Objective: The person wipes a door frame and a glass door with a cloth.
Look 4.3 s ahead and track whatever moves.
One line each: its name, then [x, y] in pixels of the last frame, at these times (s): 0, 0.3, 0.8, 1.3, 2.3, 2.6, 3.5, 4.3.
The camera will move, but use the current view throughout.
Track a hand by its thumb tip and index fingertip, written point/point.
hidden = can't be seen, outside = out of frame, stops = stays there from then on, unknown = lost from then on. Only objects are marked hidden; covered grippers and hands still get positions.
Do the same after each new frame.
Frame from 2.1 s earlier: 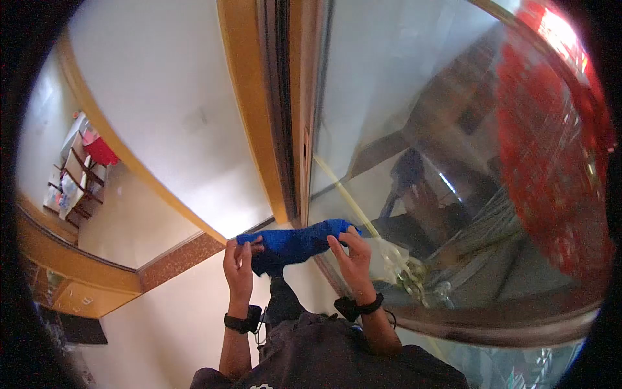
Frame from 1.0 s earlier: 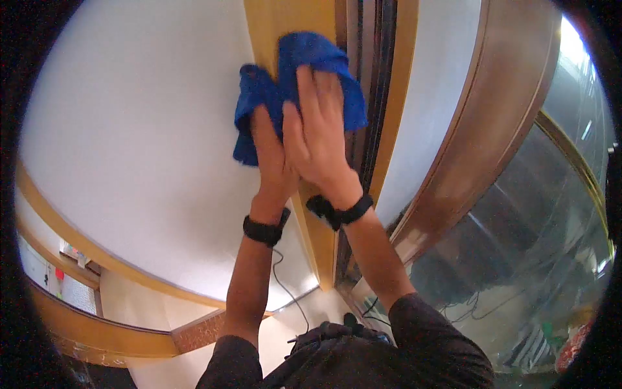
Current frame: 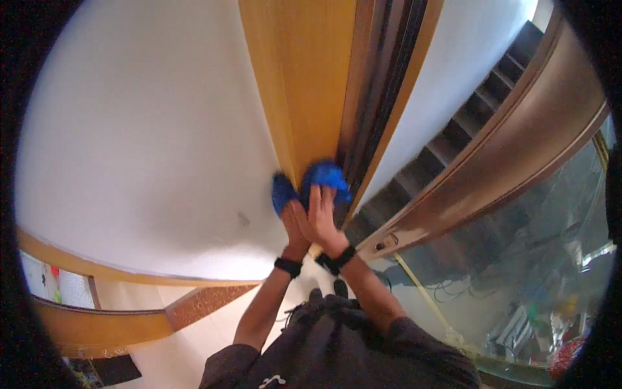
blue cleaning cloth: [313, 185] [223, 106] [293, 121] [309, 173] [303, 182] [302, 168] [290, 162] [306, 182]
left hand: [311, 210]/[297, 199] [309, 134]/[290, 119] [306, 189]/[294, 177] [314, 200]/[303, 187] [296, 203]/[288, 191] [294, 200]/[285, 188] [326, 190]/[316, 160] [319, 197]/[312, 180]
right hand: [292, 206]/[309, 181] [257, 79]/[276, 22] [267, 155]/[279, 113] [299, 197]/[298, 173] [286, 206]/[292, 186] [283, 188]/[308, 160] [273, 159]/[324, 130] [279, 190]/[321, 166]

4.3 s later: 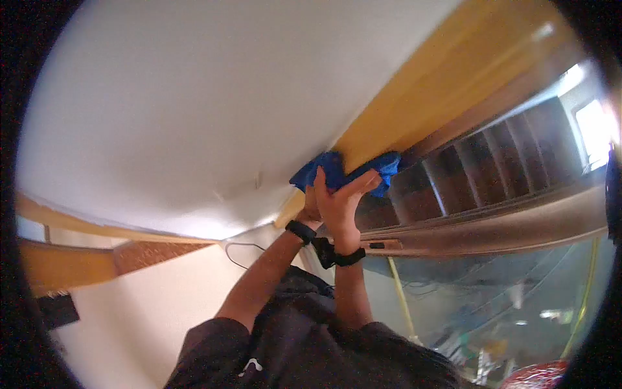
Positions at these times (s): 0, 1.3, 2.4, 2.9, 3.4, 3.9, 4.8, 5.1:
blue cleaning cloth: [340, 173] [374, 156] [488, 115] [440, 144] [425, 146] [412, 156] [442, 166] [484, 134]
left hand: [341, 189]/[337, 171] [339, 178]/[324, 156] [450, 113]/[443, 58] [425, 150]/[407, 120] [393, 161]/[359, 139] [366, 174]/[346, 157] [400, 185]/[401, 144] [470, 161]/[469, 82]
right hand: [317, 174]/[371, 169] [361, 180]/[414, 151] [499, 130]/[522, 130] [446, 152]/[473, 147] [450, 157]/[478, 141] [453, 171]/[466, 149] [453, 174]/[487, 156] [484, 154]/[526, 137]

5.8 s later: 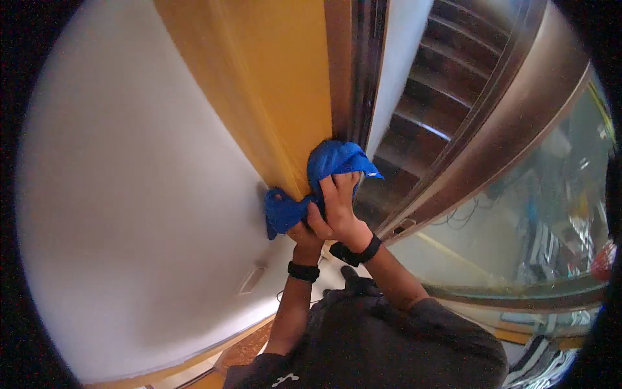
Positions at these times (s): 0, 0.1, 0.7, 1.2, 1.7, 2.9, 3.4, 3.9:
blue cleaning cloth: [319, 180] [322, 214] [305, 246] [342, 290] [408, 322] [548, 335] [574, 285] [542, 276]
left hand: [316, 212]/[295, 205] [323, 231]/[305, 226] [302, 240]/[295, 238] [318, 272]/[315, 270] [371, 297]/[367, 295] [549, 286]/[546, 276] [548, 269]/[568, 251] [505, 267]/[504, 238]
right hand: [309, 213]/[317, 174] [314, 242]/[320, 216] [322, 236]/[327, 232] [387, 302]/[390, 304] [452, 333]/[450, 333] [562, 341]/[560, 342] unknown

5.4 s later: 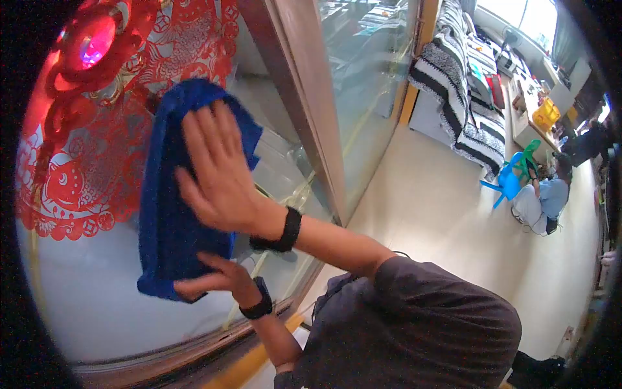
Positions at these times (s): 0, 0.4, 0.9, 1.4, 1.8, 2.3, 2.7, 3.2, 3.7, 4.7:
blue cleaning cloth: [175, 199] [226, 194] [235, 196] [237, 196] [240, 199] [247, 202] [243, 212] [203, 281] [125, 305] [231, 328]
left hand: [198, 256]/[172, 284] [222, 236]/[195, 250] [231, 235]/[205, 247] [229, 236]/[201, 250] [230, 235]/[202, 250] [231, 234]/[204, 252] [239, 235]/[212, 242] [198, 299]/[184, 306] [141, 340]/[122, 354] [251, 326]/[243, 324]
right hand: [181, 178]/[190, 118] [249, 165]/[267, 125] [258, 175]/[274, 140] [259, 177]/[273, 143] [266, 179]/[271, 148] [271, 180]/[272, 156] [274, 192]/[286, 156] [222, 278]/[210, 245] [130, 366]/[102, 355] [243, 333]/[232, 332]

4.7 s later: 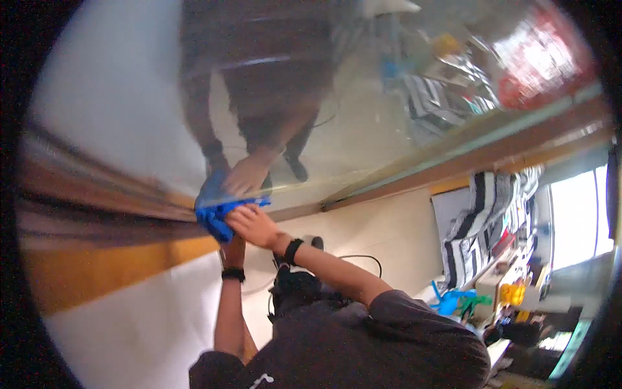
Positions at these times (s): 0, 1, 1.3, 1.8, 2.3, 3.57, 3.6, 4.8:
blue cleaning cloth: [220, 212] [458, 272] [470, 265] [478, 244] [485, 204] [498, 184] [499, 183] [542, 159]
left hand: [238, 227]/[227, 217] [445, 268]/[444, 263] [463, 267]/[459, 263] [468, 232]/[467, 230] [486, 214]/[480, 207] [498, 181]/[495, 186] [498, 180]/[495, 187] [535, 165]/[542, 155]
right hand: [237, 230]/[226, 220] [467, 277]/[461, 267] [473, 278]/[469, 270] [486, 254]/[483, 249] [486, 209]/[482, 209] [501, 184]/[499, 187] [501, 185]/[499, 188] [539, 159]/[549, 152]

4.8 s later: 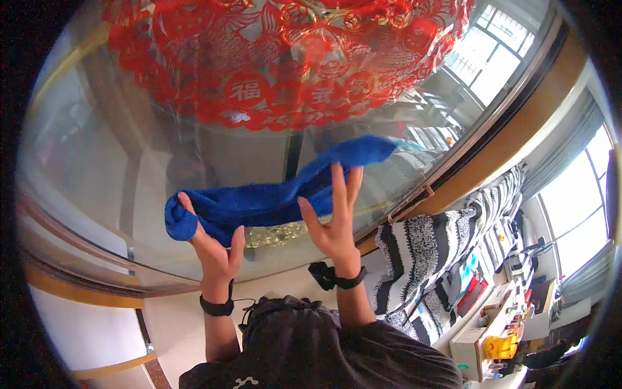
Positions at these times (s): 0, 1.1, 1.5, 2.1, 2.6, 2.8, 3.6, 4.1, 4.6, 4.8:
blue cleaning cloth: [272, 201] [384, 175] [407, 175] [395, 187] [362, 193] [328, 203] [124, 204] [203, 242] [295, 187] [356, 172]
left hand: [239, 226]/[181, 203] [348, 199]/[335, 181] [370, 193]/[378, 176] [371, 203]/[367, 185] [338, 191]/[320, 175] [289, 203]/[254, 194] [93, 237]/[69, 236] [212, 248]/[171, 238] [264, 224]/[212, 222] [330, 205]/[285, 201]
right hand: [304, 200]/[333, 165] [393, 176]/[417, 163] [418, 176]/[432, 162] [401, 189]/[420, 170] [369, 209]/[387, 182] [347, 217]/[361, 189] [139, 244]/[123, 214] [216, 259]/[205, 245] [309, 204]/[311, 180] [367, 188]/[374, 164]

